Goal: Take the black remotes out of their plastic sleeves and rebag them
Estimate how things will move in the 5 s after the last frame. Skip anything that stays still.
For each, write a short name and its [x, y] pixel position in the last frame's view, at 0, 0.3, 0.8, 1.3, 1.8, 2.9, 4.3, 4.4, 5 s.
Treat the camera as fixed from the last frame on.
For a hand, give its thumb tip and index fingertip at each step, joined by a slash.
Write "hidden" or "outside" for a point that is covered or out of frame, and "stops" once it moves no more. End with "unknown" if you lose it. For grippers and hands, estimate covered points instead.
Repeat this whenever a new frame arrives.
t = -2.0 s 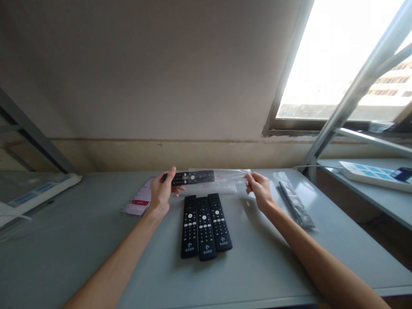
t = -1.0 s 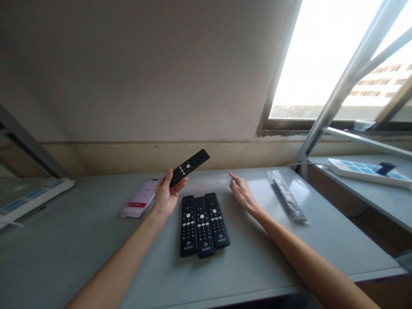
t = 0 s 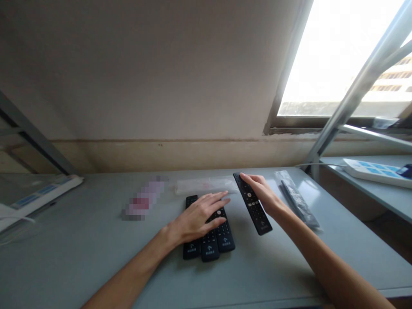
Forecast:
black remote control: [253, 203] [249, 220] [245, 225] [241, 222] [237, 222] stops
black remote control: [300, 204] [300, 204] [300, 204] [300, 204] [300, 204] [299, 199] [224, 191] [225, 189] [217, 185]
clear plastic sleeve: [298, 201] [298, 201] [298, 201] [298, 201] [298, 201] [297, 195] [215, 186] [215, 185] [210, 184]
left hand: [225, 221]/[232, 202] [225, 234]/[233, 209] [223, 226]/[234, 210] [222, 225]/[233, 212] [224, 221]/[234, 212] [225, 226]/[238, 218] [203, 181]/[205, 176] [201, 181]/[202, 176] [200, 181]/[198, 180]
right hand: [240, 173]/[245, 188] [231, 192]/[247, 200] [230, 198]/[241, 208] [230, 197]/[237, 203] [232, 187]/[240, 197] [296, 206]/[303, 203] [231, 205]/[228, 188] [233, 195]/[229, 184] [240, 182]/[237, 183]

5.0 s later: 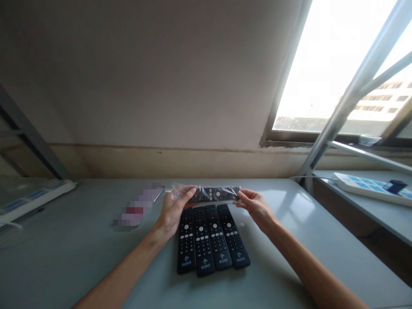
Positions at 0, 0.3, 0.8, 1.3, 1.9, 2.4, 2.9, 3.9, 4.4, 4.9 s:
black remote control: [214, 194] [210, 194] [213, 195] [223, 194] [224, 196] [219, 193] [212, 196] [216, 196] [194, 174] [172, 174]
clear plastic sleeve: [207, 193] [203, 192] [205, 194] [215, 193] [218, 196] [212, 192] [205, 194] [213, 196] [195, 162] [223, 170]
left hand: [198, 190]/[195, 189] [191, 185]/[188, 185] [194, 188]/[194, 187] [200, 192]/[200, 188] [205, 196]/[203, 189] [198, 192]/[195, 185] [196, 192]/[194, 185] [201, 195]/[198, 189] [185, 184]/[185, 184] [169, 179]/[168, 180]
right hand: [237, 192]/[233, 194] [232, 200]/[230, 188] [240, 188]/[233, 197] [249, 184]/[244, 192] [250, 183]/[245, 191] [242, 188]/[239, 195] [234, 194]/[236, 203] [244, 188]/[243, 197] [209, 130]/[217, 142] [246, 162]/[254, 170]

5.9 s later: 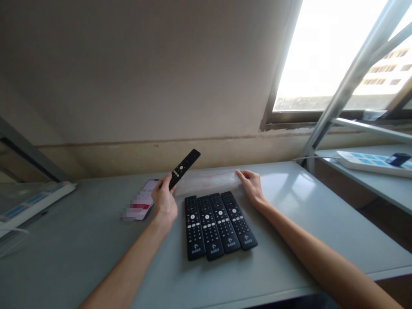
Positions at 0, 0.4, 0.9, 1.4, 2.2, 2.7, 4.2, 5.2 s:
black remote control: [182, 169] [183, 170] [185, 170] [187, 170] [185, 168] [186, 172] [251, 198] [254, 218]
left hand: [172, 174]/[171, 178] [172, 174]/[170, 178] [174, 174]/[171, 179] [176, 174]/[172, 180] [173, 172]/[171, 177] [176, 177]/[176, 178] [230, 224]/[238, 215] [230, 240]/[241, 216]
right hand: [235, 171]/[235, 177] [235, 174]/[237, 174] [237, 171]/[237, 176] [235, 170]/[236, 178] [244, 171]/[241, 161] [224, 189]/[217, 183] [239, 179]/[252, 187] [236, 195]/[257, 207]

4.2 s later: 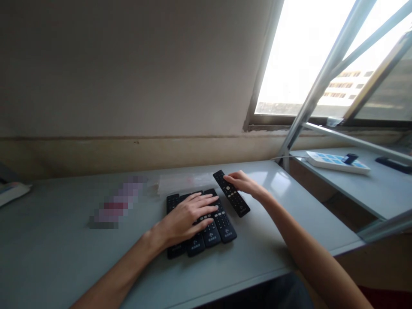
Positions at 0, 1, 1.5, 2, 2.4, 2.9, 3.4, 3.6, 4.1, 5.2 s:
black remote control: [232, 193] [235, 212] [234, 213] [235, 229] stops
left hand: [211, 220]/[220, 211] [211, 235]/[223, 212] [209, 236]/[224, 215] [212, 241]/[221, 207] [213, 243]/[218, 213] [214, 243]/[213, 219] [214, 239]/[215, 215] [214, 237]/[215, 213] [213, 235]/[216, 213] [214, 235]/[219, 208]
right hand: [221, 177]/[234, 184] [218, 193]/[238, 203] [224, 192]/[238, 203] [220, 175]/[221, 190] [200, 207]/[190, 186] [198, 213]/[186, 198] [197, 209]/[186, 198] [198, 208]/[186, 198] [197, 208]/[187, 198] [208, 191]/[199, 176]

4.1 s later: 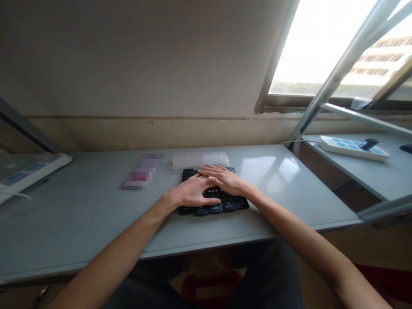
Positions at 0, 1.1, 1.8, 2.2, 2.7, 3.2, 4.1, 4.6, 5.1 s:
clear plastic sleeve: [201, 160] [201, 160] [201, 160] [201, 160] [201, 160] [201, 160] [208, 162] [211, 153] [208, 153]
left hand: [219, 202]/[222, 186] [220, 202]/[225, 182] [220, 201]/[226, 182] [217, 189]/[225, 178] [195, 164]/[201, 161] [196, 167]/[202, 164] [197, 169]/[204, 164] [193, 164]/[194, 146] [186, 160]/[179, 139]
right hand: [206, 179]/[197, 172] [216, 165]/[208, 153] [223, 157]/[216, 147] [226, 158]/[222, 143] [223, 160]/[219, 152] [223, 161]/[216, 162] [222, 162]/[218, 160] [236, 149]/[230, 145] [242, 147]/[233, 147]

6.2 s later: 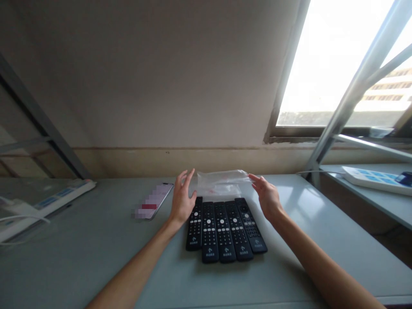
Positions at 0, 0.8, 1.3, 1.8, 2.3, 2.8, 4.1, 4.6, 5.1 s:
clear plastic sleeve: [223, 181] [194, 186] [209, 202] [202, 195] [207, 197] [205, 193] [213, 190] [214, 196] [206, 195]
left hand: [195, 189]/[194, 170] [206, 186]/[203, 166] [195, 192]/[207, 179] [185, 188]/[202, 173] [201, 196]/[217, 182] [190, 199]/[213, 177] [187, 199]/[212, 176] [212, 204]/[225, 187] [207, 199]/[214, 191]
right hand: [260, 177]/[251, 177] [237, 189]/[224, 185] [235, 201]/[215, 198] [228, 197]/[231, 207] [226, 205]/[232, 213] [228, 199]/[228, 206] [228, 196]/[226, 187] [221, 207]/[221, 197] [250, 207]/[246, 196]

